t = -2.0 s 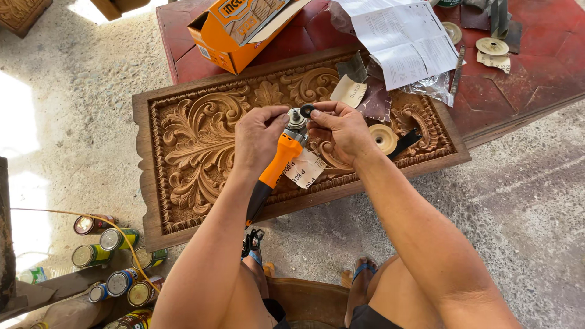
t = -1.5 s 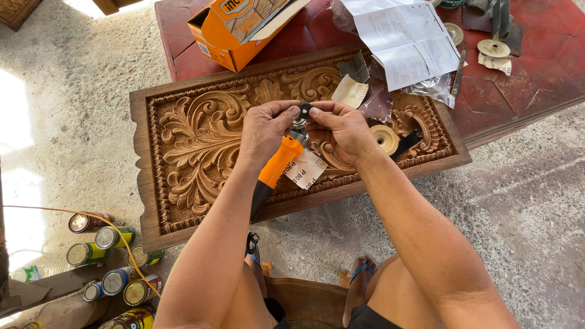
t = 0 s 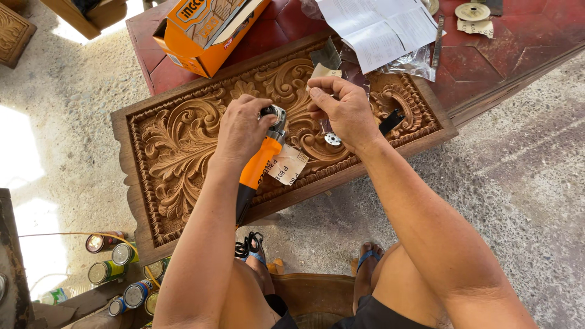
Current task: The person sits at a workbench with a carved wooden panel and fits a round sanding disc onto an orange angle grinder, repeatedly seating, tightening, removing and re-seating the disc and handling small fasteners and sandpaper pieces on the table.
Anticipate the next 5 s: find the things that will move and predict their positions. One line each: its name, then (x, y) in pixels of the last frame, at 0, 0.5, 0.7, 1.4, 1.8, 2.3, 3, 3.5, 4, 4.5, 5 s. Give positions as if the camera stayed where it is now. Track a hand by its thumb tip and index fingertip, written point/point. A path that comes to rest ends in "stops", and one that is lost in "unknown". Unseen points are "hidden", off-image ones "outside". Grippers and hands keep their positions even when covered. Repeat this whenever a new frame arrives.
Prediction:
orange angle grinder: (259, 164) (259, 164) (259, 164) (259, 164) (259, 164) (259, 164) (261, 149) (286, 167) (294, 169) (297, 150) (259, 168)
tan round sanding disc: (359, 125) (359, 125) (359, 125) (349, 103) (268, 105) (271, 104) (243, 64) (250, 95) (266, 95) (280, 81) (271, 116)
left hand: (273, 118)/(269, 101) (275, 116)/(262, 94) (272, 115)/(268, 101) (257, 103)/(260, 97) (261, 99)/(257, 93) (245, 99)/(230, 94) (280, 180)/(254, 135) (245, 109)/(248, 97) (266, 110)/(262, 93) (322, 176)/(280, 122) (266, 191)/(246, 148)
right hand: (314, 90)/(307, 85) (334, 77)/(327, 72) (358, 65)/(354, 62) (357, 103)/(359, 99) (276, 99)/(281, 98) (302, 88)/(296, 104) (282, 115)/(284, 87) (289, 131)/(298, 103) (316, 116)/(294, 110) (321, 97)/(281, 106) (358, 98)/(357, 102)

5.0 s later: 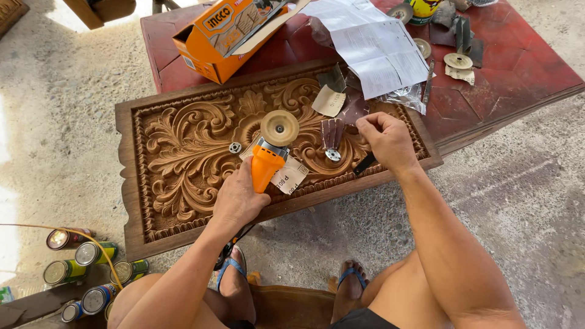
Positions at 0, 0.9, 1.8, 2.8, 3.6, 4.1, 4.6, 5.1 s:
orange angle grinder: (261, 175) (256, 177) (256, 177) (256, 177) (269, 165) (280, 175) (343, 222) (344, 233)
tan round sanding disc: (279, 128) (279, 127) (279, 127) (282, 125) (284, 123) (293, 123) (332, 167) (312, 188)
silver lock nut: (333, 154) (330, 154) (278, 126) (278, 126) (280, 121) (289, 122) (330, 165) (308, 189)
left hand: (265, 198)/(250, 155) (317, 282)/(316, 256) (191, 86)/(204, 91) (197, 83)/(211, 90) (273, 183)/(262, 169) (296, 186)/(274, 171) (324, 170)/(327, 154) (303, 154)/(316, 167)
right hand: (359, 122)/(358, 126) (328, 162)/(335, 156) (295, 135)/(291, 129) (293, 117)/(281, 109) (278, 127)/(298, 114) (322, 160)/(312, 152) (371, 177)/(344, 162) (349, 196)/(348, 180)

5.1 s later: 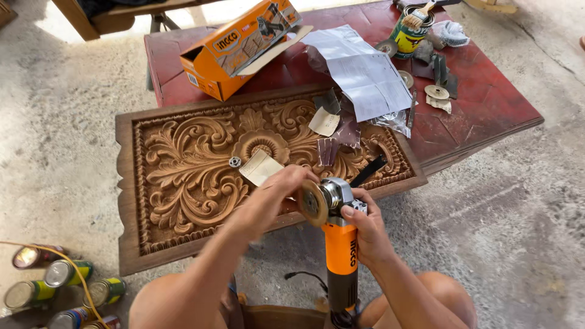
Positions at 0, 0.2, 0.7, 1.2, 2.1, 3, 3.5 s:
orange angle grinder: (341, 247) (331, 242) (339, 250) (324, 254) (321, 254) (328, 237) (328, 228)
tan round sanding disc: (312, 203) (293, 200) (288, 209) (312, 211) (302, 210) (297, 191) (334, 163)
silver lock nut: (309, 203) hidden hidden hidden (298, 210) hidden hidden
left hand: (306, 171)/(316, 183) (285, 158)/(293, 183) (269, 147)/(281, 187) (325, 158)/(320, 186) (306, 167)/(307, 181) (282, 143)/(297, 163) (330, 172)/(342, 153)
right hand: (345, 212)/(343, 197) (325, 219)/(334, 197) (320, 229)/(336, 202) (337, 215)/(327, 201) (334, 212)/(318, 200) (329, 207)/(333, 191) (355, 180)/(322, 185)

